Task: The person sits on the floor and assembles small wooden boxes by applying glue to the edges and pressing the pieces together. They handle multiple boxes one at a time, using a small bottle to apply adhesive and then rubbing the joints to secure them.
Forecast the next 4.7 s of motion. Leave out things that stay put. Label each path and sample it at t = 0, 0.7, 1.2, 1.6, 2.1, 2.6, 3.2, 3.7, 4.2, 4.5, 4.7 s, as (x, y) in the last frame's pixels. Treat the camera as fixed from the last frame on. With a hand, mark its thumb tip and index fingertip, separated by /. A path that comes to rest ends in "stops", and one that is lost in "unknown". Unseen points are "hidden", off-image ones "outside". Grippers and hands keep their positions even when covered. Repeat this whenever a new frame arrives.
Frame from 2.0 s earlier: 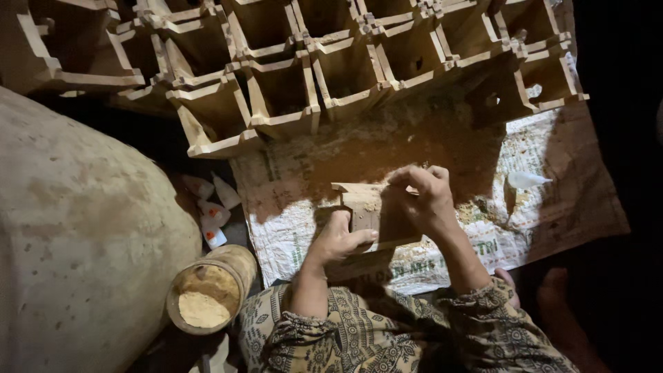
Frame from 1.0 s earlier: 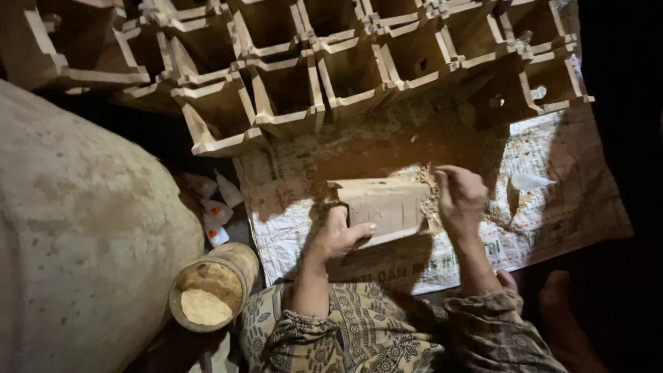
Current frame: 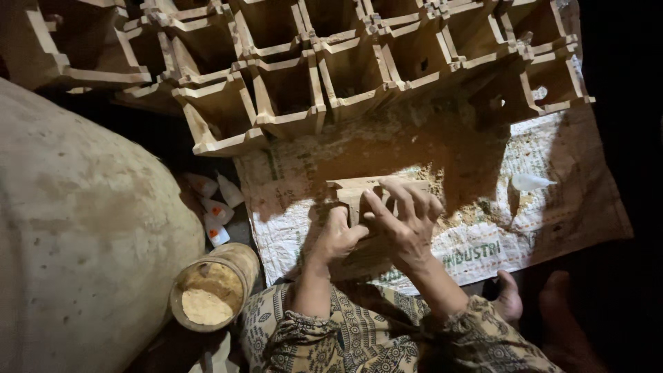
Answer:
left hand: (370, 229)/(369, 232) (363, 238)/(367, 235) (382, 231)/(377, 235) (393, 239)/(381, 247) (384, 234)/(377, 238) (374, 232)/(366, 237) (369, 232)/(361, 236) (376, 236)/(367, 240) stops
right hand: (366, 209)/(367, 194) (366, 230)/(359, 207) (389, 222)/(386, 209) (380, 215)/(392, 189) (384, 196)/(390, 188) (413, 185)/(408, 177) (405, 209)/(416, 185) (400, 203)/(403, 184) (381, 201)/(383, 178) (376, 196)/(378, 177) (385, 186)/(380, 175)

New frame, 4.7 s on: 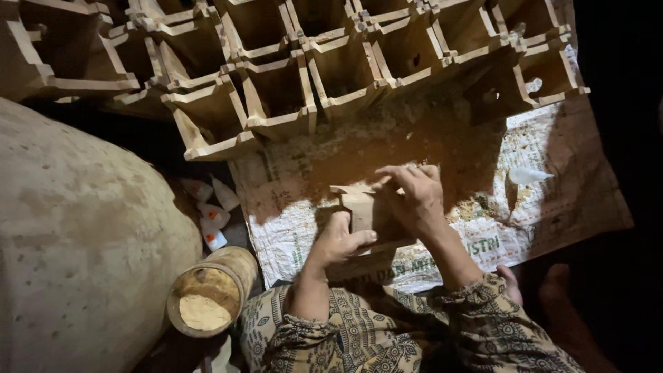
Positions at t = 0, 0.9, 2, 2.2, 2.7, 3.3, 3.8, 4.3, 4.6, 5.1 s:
small wooden box: (376, 216) (352, 192) (371, 211) (372, 212) (378, 212) (368, 196) (370, 203) (372, 204) (372, 205) (378, 212)
left hand: (375, 235)/(368, 237) (338, 216)/(332, 212) (369, 235)/(368, 240) (377, 226)/(375, 231) (377, 230)/(374, 228) (367, 219)/(360, 213) (376, 223)/(371, 230) (377, 232)/(372, 226) (379, 223)/(370, 231) (383, 234)/(372, 242)
right hand: (381, 184)/(375, 172) (444, 203)/(445, 198) (380, 193)/(383, 193) (365, 206)/(374, 188) (412, 170)/(411, 172) (435, 220)/(432, 220) (382, 194)/(387, 195) (372, 223)/(365, 192) (369, 222)/(369, 195) (380, 192)/(383, 178)

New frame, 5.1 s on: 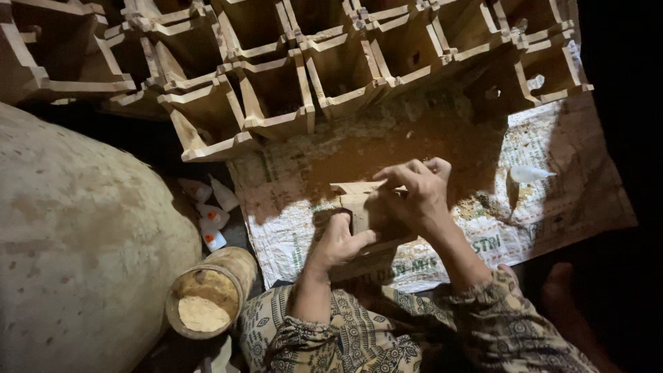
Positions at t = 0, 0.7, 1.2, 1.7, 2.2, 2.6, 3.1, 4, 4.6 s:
small wooden box: (375, 213) (373, 203) (369, 208) (368, 200) (369, 198) (365, 201) (368, 200) stops
small white glue bottle: (529, 174) (529, 174) (531, 178) (433, 199) (352, 215) (346, 219) (347, 219) (359, 214) (381, 207)
left hand: (380, 235)/(369, 243) (363, 225)/(352, 205) (348, 232)/(337, 206) (335, 236)/(324, 209) (334, 201)/(339, 217) (336, 211)/(346, 222) (342, 216)/(344, 219) (341, 210)/(327, 205) (344, 231)/(340, 205)
right hand: (377, 193)/(379, 179) (508, 189)/(516, 184) (515, 172)/(524, 172) (425, 205)/(437, 189) (363, 218)/(363, 208) (357, 219)/(355, 211) (355, 221)/(353, 212) (368, 218)/(367, 213) (384, 208)/(384, 202)

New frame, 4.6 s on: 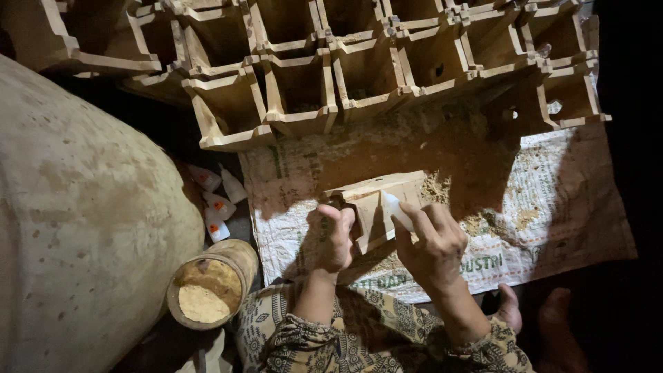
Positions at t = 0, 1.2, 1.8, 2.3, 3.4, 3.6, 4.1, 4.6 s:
small wooden box: (381, 207) (380, 210) (381, 209) (352, 194) (351, 238) (361, 242) (368, 264) (435, 303)
small white glue bottle: (400, 211) (427, 206) (438, 204) (513, 192) (525, 183) stops
left hand: (349, 233)/(348, 206) (345, 233)/(347, 207) (336, 236)/(329, 205) (368, 230)/(349, 229) (320, 251)/(331, 236) (314, 242)/(335, 230) (309, 249)/(336, 241) (402, 317)/(371, 313)
right hand: (399, 214)/(400, 207) (427, 206)/(429, 200) (437, 205)/(441, 198) (505, 195)/(523, 190) (443, 217)/(446, 197) (408, 243)/(415, 215) (429, 257)/(425, 256) (495, 296)/(483, 288)

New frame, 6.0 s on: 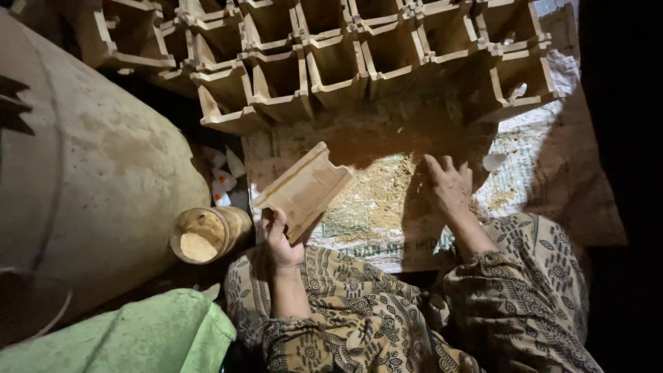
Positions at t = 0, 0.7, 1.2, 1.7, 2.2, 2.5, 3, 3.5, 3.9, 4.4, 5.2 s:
small wooden box: (304, 192) (337, 195) (339, 198) (344, 200) (343, 201) (344, 203) (343, 201) (336, 195) (334, 193) (329, 191) (336, 190)
left hand: (281, 197)/(281, 191) (303, 207)/(301, 213) (312, 208)/(310, 220) (316, 205)/(317, 219) (308, 210)/(313, 218) (318, 210)/(316, 222) (320, 208)/(319, 221) (313, 205)/(315, 216) (312, 205)/(314, 214) (308, 203)/(310, 212) (314, 200)/(317, 214)
right hand: (430, 181)/(427, 157) (388, 197)/(390, 193) (375, 206)/(378, 193) (374, 212)/(382, 192) (376, 214)/(382, 195) (373, 220)/(384, 195) (372, 214)/(385, 193) (363, 225)/(364, 204) (354, 224)/(357, 202) (421, 192)/(420, 182) (367, 196)/(370, 200)

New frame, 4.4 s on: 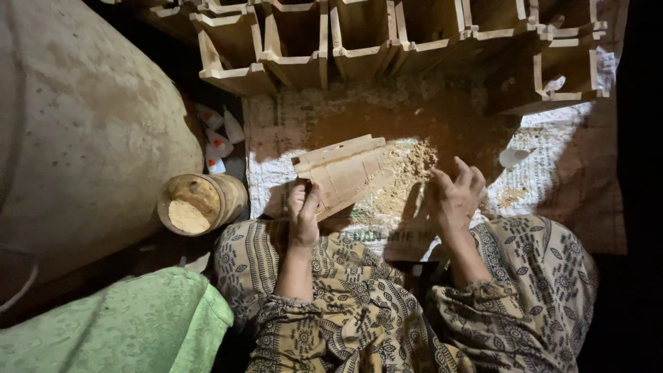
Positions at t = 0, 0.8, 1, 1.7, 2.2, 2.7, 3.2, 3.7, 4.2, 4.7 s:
left hand: (316, 184)/(317, 194) (324, 182)/(326, 198) (321, 182)/(323, 197) (324, 183)/(326, 198) (318, 180)/(321, 197) (323, 181)/(326, 200) (311, 180)/(315, 187) (325, 183)/(328, 195) stops
right hand: (432, 184)/(434, 173) (382, 184)/(384, 189) (365, 205)/(357, 199) (381, 200)/(367, 187) (386, 203)/(368, 190) (370, 212)/(345, 199) (448, 188)/(448, 167) (425, 178)/(425, 176) (348, 202)/(345, 203) (335, 229)/(331, 213)

